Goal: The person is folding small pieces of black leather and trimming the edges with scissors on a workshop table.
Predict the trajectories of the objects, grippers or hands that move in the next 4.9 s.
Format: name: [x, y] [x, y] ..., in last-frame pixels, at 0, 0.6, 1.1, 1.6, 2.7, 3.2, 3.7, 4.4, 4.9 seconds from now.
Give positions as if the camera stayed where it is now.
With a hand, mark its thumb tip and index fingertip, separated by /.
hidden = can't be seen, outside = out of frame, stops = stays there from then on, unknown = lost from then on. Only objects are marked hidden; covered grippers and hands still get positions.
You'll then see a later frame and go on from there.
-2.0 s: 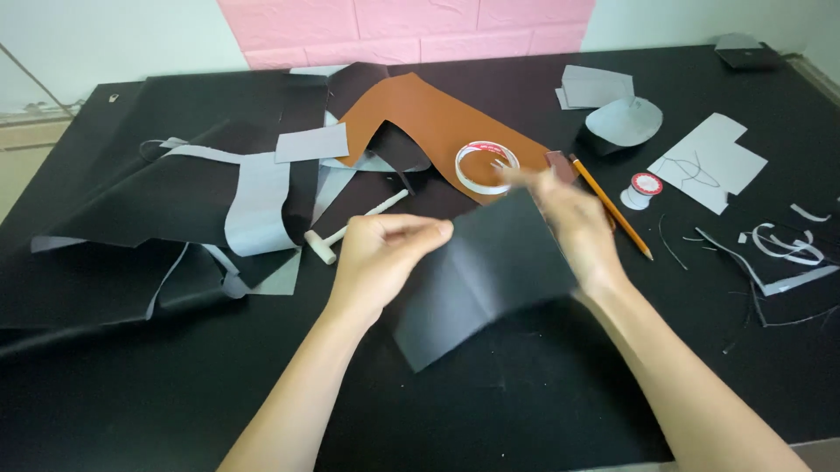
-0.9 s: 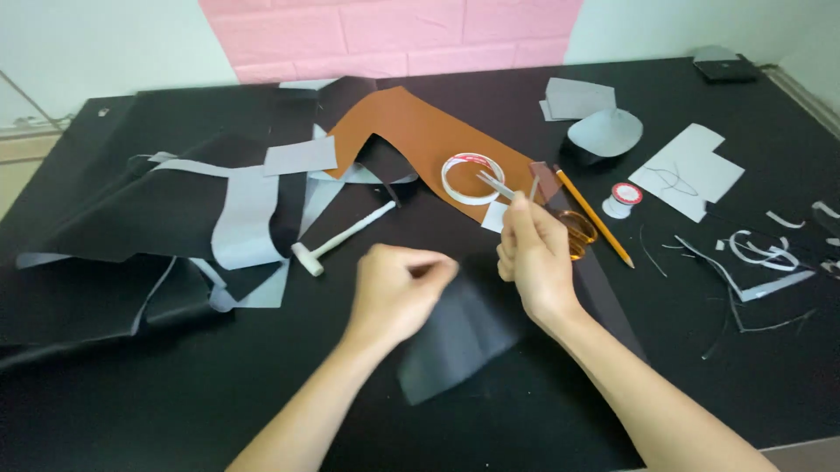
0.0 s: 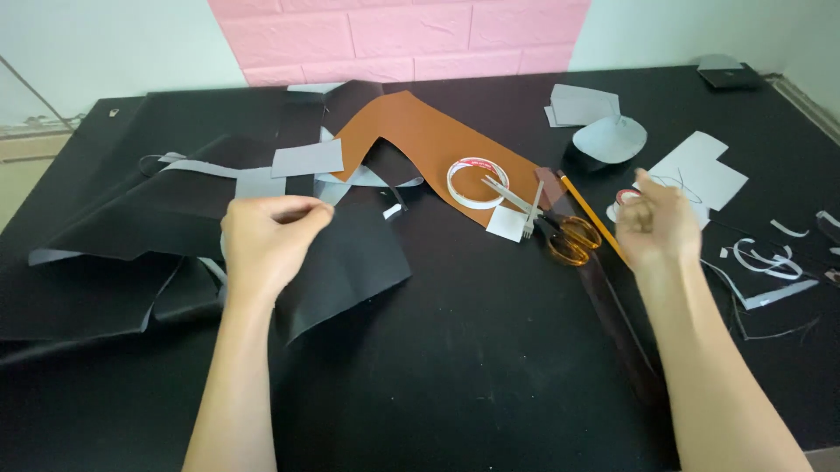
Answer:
black leather piece with grey backing: [348, 262] [380, 283] [443, 315] [443, 309] [471, 310] [481, 319] [482, 331] [478, 330] [480, 344]
sewing needle with black thread: hidden hidden [467, 254] [468, 266] hidden [566, 213] [579, 187] [496, 269] [507, 287]
left hand: [326, 210]/[328, 204] [362, 227]/[386, 190] [446, 265]/[460, 212] [438, 249]/[441, 206] [470, 275]/[472, 232] [495, 271]/[469, 304] [483, 283]/[481, 271] [481, 278]/[478, 268] [483, 287]/[478, 281]
right hand: [642, 177]/[664, 187] [575, 171]/[581, 167] [486, 251]/[480, 248] [481, 269]/[477, 264] [559, 201]/[561, 210] [585, 226]/[591, 237] [586, 204]/[589, 211] [508, 271]/[516, 281] [516, 288]/[533, 300]

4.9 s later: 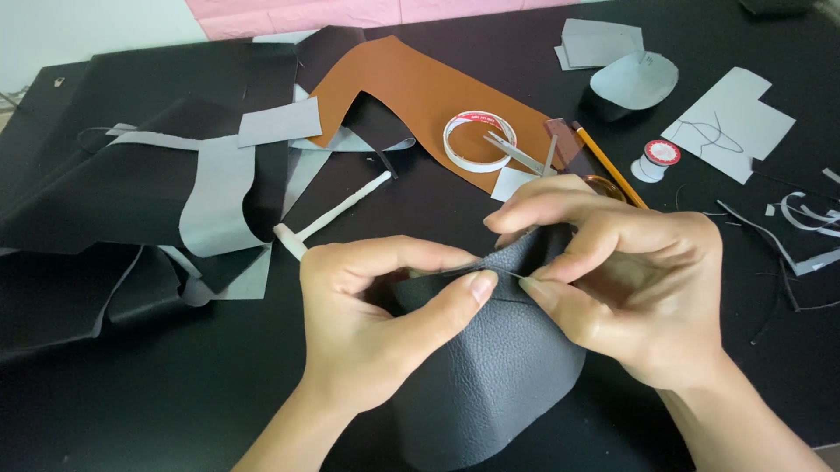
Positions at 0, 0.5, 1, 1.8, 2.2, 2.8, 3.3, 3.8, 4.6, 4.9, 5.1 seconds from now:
black leather piece with grey backing: [483, 351] [484, 350] [483, 339] [471, 331] [436, 211] [445, 212] [455, 209] [460, 218] [468, 222] [473, 225] [468, 217]
sewing needle with black thread: [516, 275] [517, 274] [501, 260] [494, 256] [478, 234] [480, 262] hidden hidden hidden hidden hidden
left hand: [485, 278]/[478, 268] [483, 280]/[474, 271] [479, 265]/[471, 255] [473, 258]/[462, 253] [453, 241]/[449, 253] [458, 273]/[464, 276] [460, 274]/[465, 283] [463, 277]/[467, 284] [477, 286]/[472, 288] [475, 283]/[475, 286] [462, 283]/[478, 277]
right hand: [528, 276]/[552, 292] [531, 276]/[555, 292] [521, 266]/[534, 282] [513, 265]/[524, 280] [497, 235]/[496, 233] [488, 256]/[483, 252] [504, 246]/[493, 256] [508, 249]/[497, 265] [507, 253]/[497, 265] [509, 257]/[496, 255] [499, 258]/[493, 259]

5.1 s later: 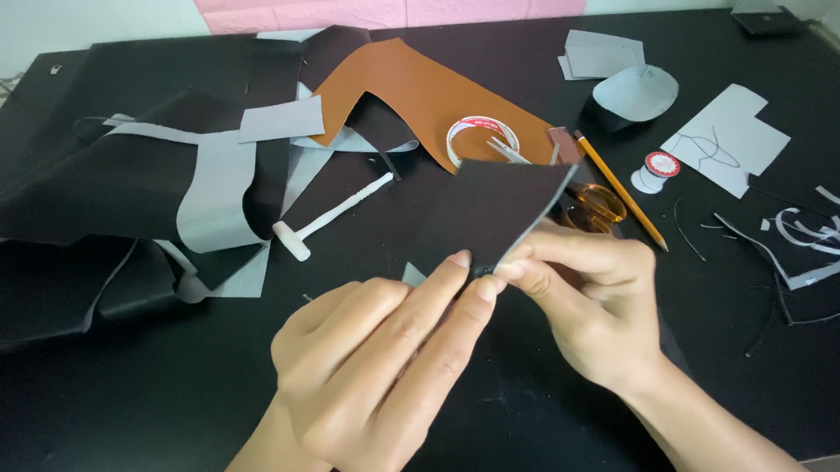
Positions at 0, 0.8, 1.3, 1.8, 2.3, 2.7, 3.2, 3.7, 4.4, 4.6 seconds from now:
black leather piece with grey backing: [479, 226] [464, 219] [470, 241] [518, 311] [519, 306] [521, 309] [526, 315] [537, 319] [459, 254] [458, 294]
left hand: [475, 294]/[491, 287] [460, 261]/[466, 272] [483, 258]/[472, 267] [492, 280]/[488, 248] [482, 261]/[480, 244] [487, 265]/[485, 256] [494, 284]/[490, 263] [497, 285]/[497, 274] [418, 202]/[405, 182] [446, 216]/[453, 215]
right hand: [506, 267]/[500, 269] [507, 267]/[480, 258] [501, 246]/[494, 263] [499, 258]/[492, 278] [487, 231]/[482, 251] [484, 246]/[470, 249] [481, 261]/[471, 265] [494, 266]/[492, 280] [579, 137]/[547, 122] [460, 231]/[445, 191]

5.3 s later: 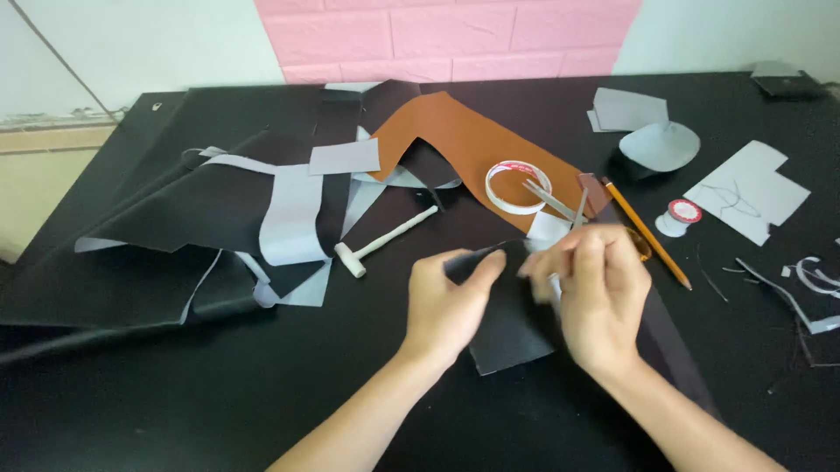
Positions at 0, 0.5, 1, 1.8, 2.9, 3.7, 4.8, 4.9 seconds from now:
black leather piece with grey backing: [505, 312] [381, 156] [260, 167] [463, 249] [512, 302] [513, 307] [512, 246] [513, 245]
left hand: [499, 260]/[502, 277] [361, 170]/[358, 167] [220, 165]/[213, 148] [437, 213]/[449, 196] [507, 258]/[503, 253] [508, 261]/[505, 254] [522, 296]/[520, 290] [521, 294]/[518, 290]
right hand: [600, 229]/[568, 240] [585, 204]/[566, 218] [641, 196]/[629, 189] [591, 221]/[569, 195] [541, 263]/[537, 275] [540, 264]/[538, 274] [530, 271]/[527, 295] [530, 272]/[528, 295]

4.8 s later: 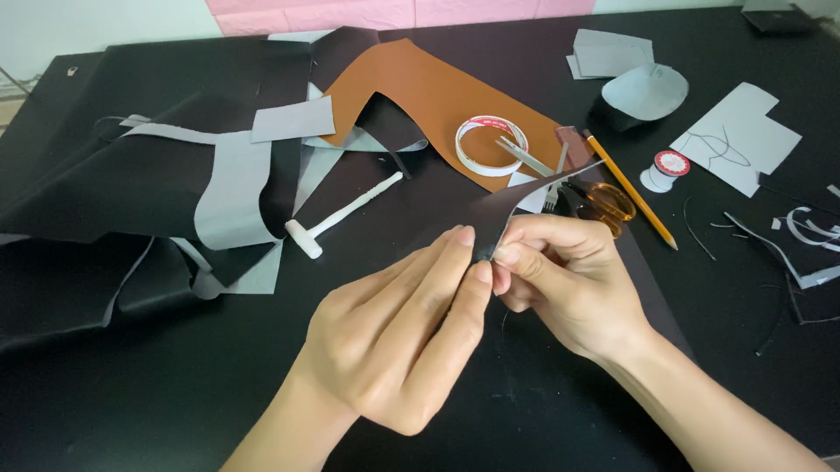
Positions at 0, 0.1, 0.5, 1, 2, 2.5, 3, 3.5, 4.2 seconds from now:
black leather piece with grey backing: [475, 220] [475, 219] [485, 227] [495, 286] [497, 328] [464, 309] [476, 295] [314, 217] [250, 202]
left hand: [484, 283]/[482, 276] [483, 281]/[480, 277] [489, 288]/[485, 285] [478, 259]/[492, 181] [484, 253]/[474, 266] [471, 232]/[473, 223] [444, 231]/[449, 234] [282, 155]/[274, 157] [202, 140]/[187, 127]
right hand: [499, 248]/[497, 275] [499, 249]/[497, 275] [505, 255]/[502, 276] [514, 238]/[523, 279] [541, 175]/[489, 191] [484, 226]/[473, 187] [610, 176]/[559, 207] [664, 117]/[656, 156] [763, 94]/[746, 146]

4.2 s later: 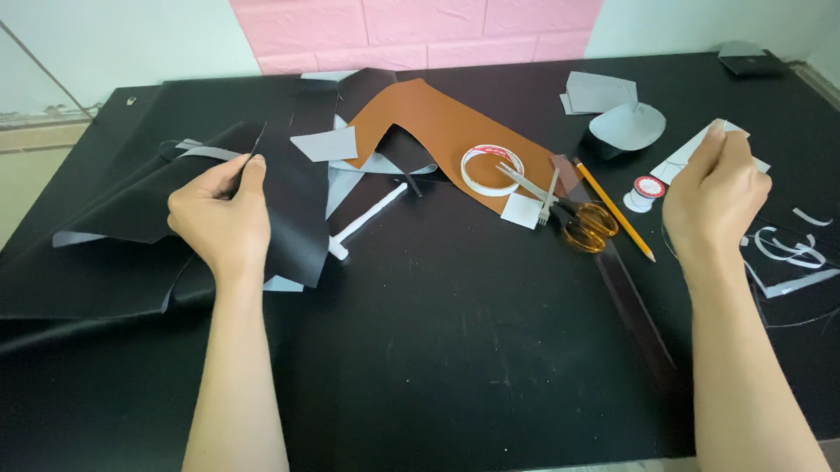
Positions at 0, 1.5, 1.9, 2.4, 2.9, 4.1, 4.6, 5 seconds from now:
black leather piece with grey backing: [291, 210] [479, 321] [474, 321] [473, 306] [476, 308] stops
sewing needle with black thread: hidden [527, 210] [534, 194] [497, 228] [499, 246] stops
left hand: [258, 159]/[247, 148] [494, 260]/[505, 255] [498, 270]/[497, 259] [486, 251]/[484, 243] [489, 252]/[482, 243] [492, 254]/[486, 245] stops
right hand: [719, 130]/[709, 172] [541, 220]/[547, 223] [551, 198]/[550, 212] [514, 238]/[516, 243] [512, 259]/[521, 266] [513, 257]/[527, 274] [517, 258]/[533, 276] [520, 261]/[539, 279]

